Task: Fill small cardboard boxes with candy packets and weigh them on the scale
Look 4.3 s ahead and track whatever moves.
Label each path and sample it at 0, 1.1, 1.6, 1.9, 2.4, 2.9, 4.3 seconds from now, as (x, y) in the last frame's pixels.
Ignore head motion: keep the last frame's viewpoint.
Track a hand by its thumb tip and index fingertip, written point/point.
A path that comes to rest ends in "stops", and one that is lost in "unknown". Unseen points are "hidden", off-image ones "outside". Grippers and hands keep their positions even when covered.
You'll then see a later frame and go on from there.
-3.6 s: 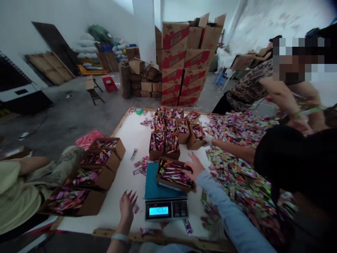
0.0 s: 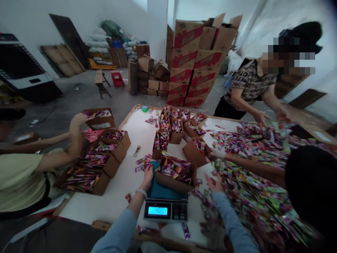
small cardboard box of candy packets: (176, 173) hidden (90, 211) (69, 200) (93, 166) (92, 169) (92, 169)
left hand: (153, 165)/(154, 164) (144, 176)/(142, 175) (57, 215)/(67, 212) (46, 208)/(72, 195) (78, 175)/(91, 171) (104, 200)/(105, 202) (137, 174)/(134, 172)

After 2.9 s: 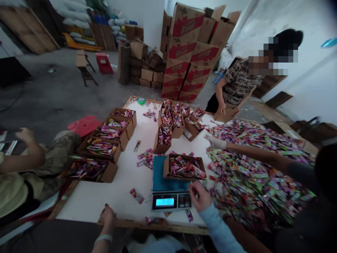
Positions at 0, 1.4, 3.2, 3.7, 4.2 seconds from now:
small cardboard box of candy packets: (184, 168) (184, 168) hidden (76, 191) (75, 193)
left hand: (109, 200)/(109, 201) (143, 171)/(139, 169) unknown
right hand: (189, 189)/(185, 187) (220, 178)/(222, 176) unknown

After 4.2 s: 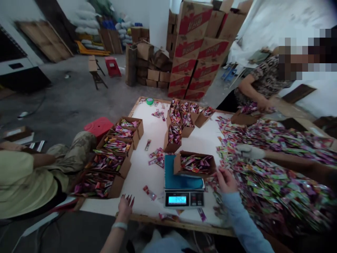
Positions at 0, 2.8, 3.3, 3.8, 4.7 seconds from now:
left hand: (126, 194)/(126, 194) (130, 207)/(129, 206) (137, 197)/(137, 194) (140, 200)/(140, 197) (140, 206)/(139, 207)
right hand: (217, 170)/(215, 171) (198, 164)/(193, 157) (222, 185)/(220, 185) unknown

